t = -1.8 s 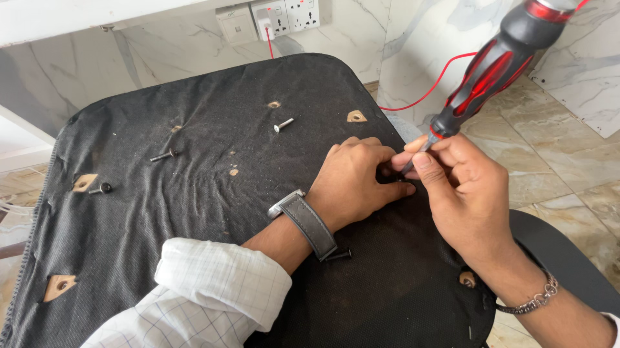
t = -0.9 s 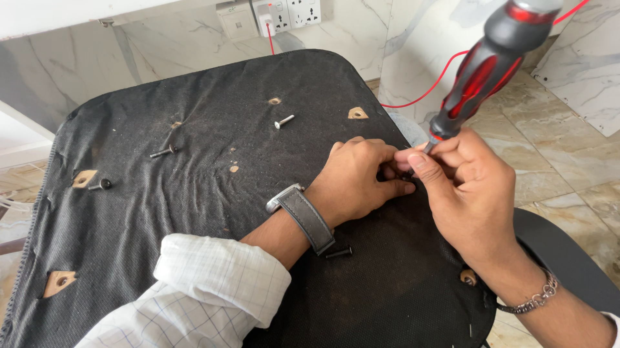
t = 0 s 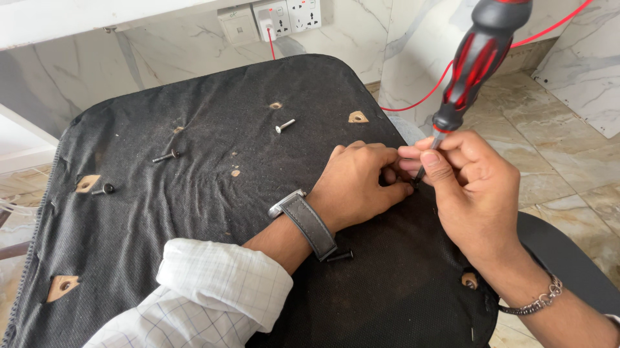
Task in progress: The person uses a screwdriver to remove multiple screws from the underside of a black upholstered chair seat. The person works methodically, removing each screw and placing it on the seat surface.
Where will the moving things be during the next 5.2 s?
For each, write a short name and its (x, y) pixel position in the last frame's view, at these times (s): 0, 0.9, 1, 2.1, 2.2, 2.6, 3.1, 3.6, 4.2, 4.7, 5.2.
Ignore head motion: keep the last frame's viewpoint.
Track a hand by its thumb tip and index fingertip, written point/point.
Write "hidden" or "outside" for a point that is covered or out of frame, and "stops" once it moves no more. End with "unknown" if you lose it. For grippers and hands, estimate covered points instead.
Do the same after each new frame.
red and black screwdriver: (469, 77) (486, 90) (487, 93) (446, 83) (456, 84) (459, 110) (470, 183) (361, 283) (292, 252) (347, 200) (352, 209)
black upholstered chair seat: (255, 198) (255, 198) (255, 198) (255, 198) (255, 198) (255, 198) (255, 198) (229, 229) (227, 245) (196, 264) (196, 264)
short black screw: hidden hidden hidden hidden hidden hidden (302, 200) (227, 233) stops
black screw with washer: hidden hidden hidden hidden hidden hidden hidden outside outside outside (234, 302)
left hand: (408, 192)/(403, 177) (407, 193)/(404, 173) (408, 193)/(401, 175) (426, 202)/(418, 188) (424, 200)/(419, 190) (408, 197)/(404, 186) (321, 194)/(322, 185) (109, 235)/(53, 207) (173, 245)/(123, 197) (310, 303)/(296, 224) (266, 237)/(270, 198)
right hand: (428, 152)/(425, 151) (420, 153)/(421, 152) (417, 156)/(417, 154) (411, 169)/(423, 169) (409, 174)/(421, 177) (400, 178)/(413, 173) (393, 188)/(403, 184) (348, 222)/(329, 201) (298, 202)/(274, 192) (298, 173)/(291, 164) (297, 179)/(293, 171)

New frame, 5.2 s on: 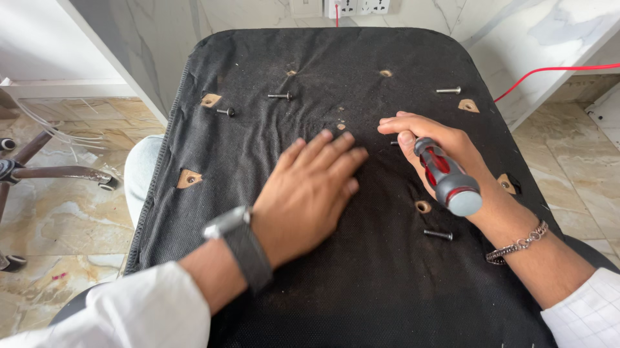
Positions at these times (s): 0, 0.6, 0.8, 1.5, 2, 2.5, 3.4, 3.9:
red and black screwdriver: (441, 171) (491, 136) (491, 135) (506, 154) (512, 184) (470, 130) (553, 131) (546, 139)
black screw with washer: (324, 232) (306, 175) stops
left hand: (352, 184)/(359, 150) (416, 217)/(407, 139) (412, 191)/(412, 132) (397, 174)/(405, 169) (348, 120)/(361, 108) (328, 50)/(334, 40) (446, 242)/(425, 214) (465, 249)/(449, 203)
right hand: (395, 134)/(383, 130) (425, 113)/(403, 115) (425, 116)/(406, 116) (431, 128)/(411, 131) (439, 141)/(425, 144) (418, 105)/(406, 107) (467, 128)/(449, 134) (458, 134)/(442, 145)

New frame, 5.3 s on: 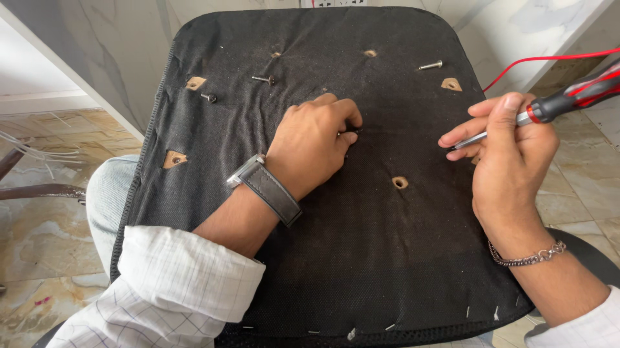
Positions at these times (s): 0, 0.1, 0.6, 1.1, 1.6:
red and black screwdriver: (567, 101) (563, 101) (543, 92) (537, 99) (540, 92)
black screw: hidden hidden hidden (379, 184) (418, 180)
left hand: (355, 136)/(354, 128) (352, 136)/(347, 128) (389, 142)/(383, 136) (391, 208)/(383, 196) (366, 184)/(349, 178)
right hand: (514, 92)/(474, 117) (511, 93)/(473, 114) (481, 100)/(449, 122) (462, 111)/(443, 127) (462, 110)/(439, 128)

